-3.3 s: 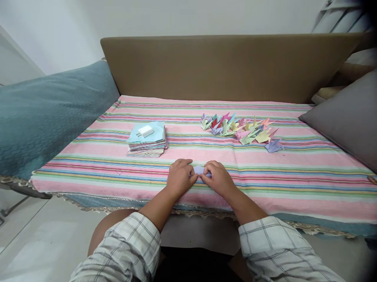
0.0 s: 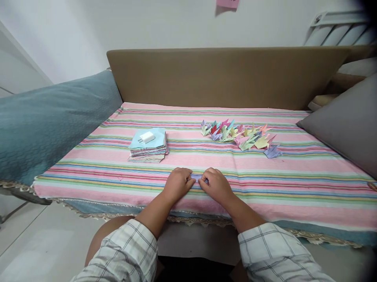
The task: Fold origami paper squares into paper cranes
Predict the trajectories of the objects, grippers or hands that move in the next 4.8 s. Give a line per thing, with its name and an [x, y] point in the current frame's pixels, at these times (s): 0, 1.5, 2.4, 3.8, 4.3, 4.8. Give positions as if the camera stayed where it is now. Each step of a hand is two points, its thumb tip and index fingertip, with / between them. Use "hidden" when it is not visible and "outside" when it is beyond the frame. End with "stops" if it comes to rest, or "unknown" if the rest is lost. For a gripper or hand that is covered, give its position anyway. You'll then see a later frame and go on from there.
lavender origami paper: [196, 179] [199, 179] [204, 179] [195, 177] [198, 165] [199, 175]
left hand: [194, 180]/[190, 184] [201, 202]/[201, 182] [201, 202]/[201, 181] [194, 178]/[194, 175] [197, 168]/[192, 171] [202, 174]/[199, 174]
right hand: [202, 179]/[204, 183] [204, 180]/[198, 176] [221, 182]/[212, 177] [199, 183]/[195, 180] [203, 172]/[208, 160] [202, 172]/[205, 169]

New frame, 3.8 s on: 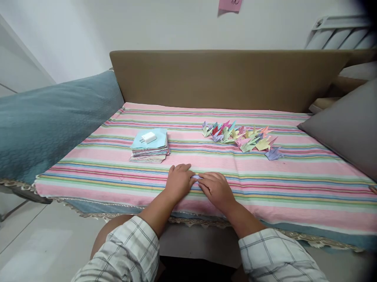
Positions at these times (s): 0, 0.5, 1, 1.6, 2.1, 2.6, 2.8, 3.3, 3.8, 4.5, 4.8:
lavender origami paper: [196, 178] [199, 165] [201, 176] [202, 167] [203, 165] [207, 170] [206, 171] [209, 173] [207, 173] stops
left hand: [195, 179]/[195, 176] [199, 169]/[193, 172] [203, 175]/[200, 175] [205, 169]/[201, 170] [205, 170]/[204, 168] [207, 174]/[207, 170] [207, 175]/[207, 171] [208, 175]/[209, 174] [206, 173]/[203, 175] [206, 173]/[199, 175] [207, 175]/[202, 176]
right hand: [200, 184]/[196, 181] [205, 173]/[209, 161] [204, 173]/[206, 170] [206, 167]/[204, 164] [204, 169]/[203, 167] [208, 171]/[207, 166] [207, 172]/[206, 167] [209, 172]/[208, 167] [208, 173]/[208, 169] [207, 171]/[205, 170] [206, 172]/[205, 171]

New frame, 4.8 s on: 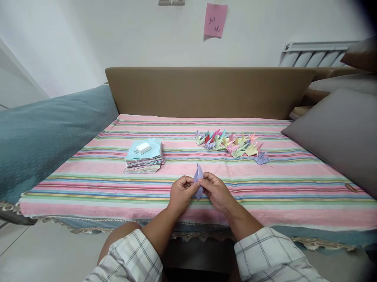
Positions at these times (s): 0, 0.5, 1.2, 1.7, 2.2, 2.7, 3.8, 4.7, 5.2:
lavender origami paper: [199, 181] [199, 185] [200, 189] [200, 191] [198, 190] stops
left hand: [200, 183]/[196, 184] [201, 185]/[196, 177] [202, 186]/[199, 186] [203, 186]/[199, 188] [195, 191]/[194, 192] [193, 189]/[192, 190] [195, 187]/[194, 188] [200, 184]/[195, 186] [200, 183]/[194, 185]
right hand: [199, 180]/[199, 178] [201, 180]/[201, 180] [200, 181]/[199, 180] [199, 181]/[203, 183] [203, 189]/[199, 186] [200, 187]/[200, 189] [203, 181]/[201, 180] [204, 173]/[198, 173] [198, 181]/[199, 175]

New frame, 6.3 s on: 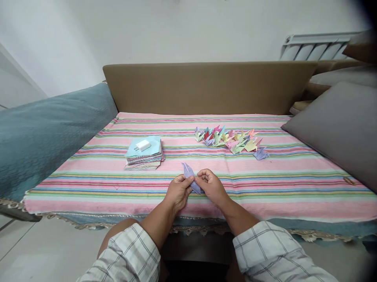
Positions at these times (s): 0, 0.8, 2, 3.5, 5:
lavender origami paper: [192, 179] [190, 178] [198, 197] [201, 196] [203, 198]
right hand: [194, 178]/[197, 177] [193, 180]/[195, 183] [195, 187]/[192, 189] [196, 187]/[196, 190] [196, 189]/[196, 190]

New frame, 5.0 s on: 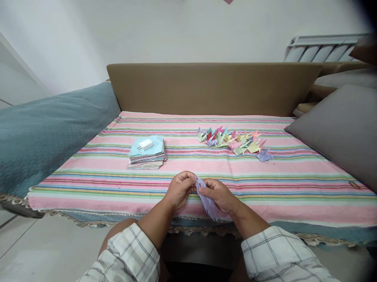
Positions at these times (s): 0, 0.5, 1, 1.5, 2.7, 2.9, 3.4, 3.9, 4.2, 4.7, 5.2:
lavender origami paper: [206, 199] [206, 199] [206, 197] [206, 199] [202, 197] [203, 196] [203, 190] [203, 186] [204, 186] [204, 183] [204, 181]
left hand: [198, 178]/[195, 180] [197, 177]/[194, 180] [201, 181]/[199, 184] [199, 181]/[199, 184] [199, 176]/[194, 183] [201, 178]/[201, 181] [206, 183]/[199, 184] [209, 190]/[198, 197] [208, 190]/[198, 196] [206, 186]/[197, 195] [205, 184]/[197, 195]
right hand: [199, 189]/[199, 191] [199, 189]/[200, 190] [199, 188]/[205, 192] [199, 188]/[198, 192] [196, 187]/[198, 191] [199, 184]/[198, 187] [201, 179]/[201, 183] [200, 181]/[201, 179] [201, 179]/[203, 182] stops

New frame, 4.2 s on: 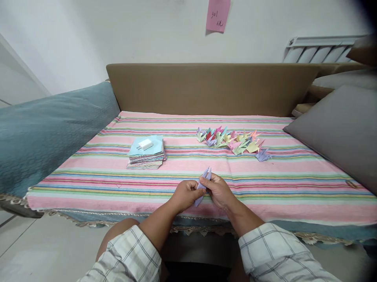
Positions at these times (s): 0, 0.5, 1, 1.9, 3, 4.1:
left hand: [207, 190]/[197, 196] [205, 185]/[196, 194] [204, 183]/[196, 194] [203, 184]/[198, 195] [193, 186]/[196, 188] [200, 201]/[199, 186]
right hand: [200, 178]/[202, 181] [202, 176]/[203, 179] [201, 175]/[202, 180] [204, 172]/[203, 175] [195, 179]/[196, 165] [205, 187]/[200, 187]

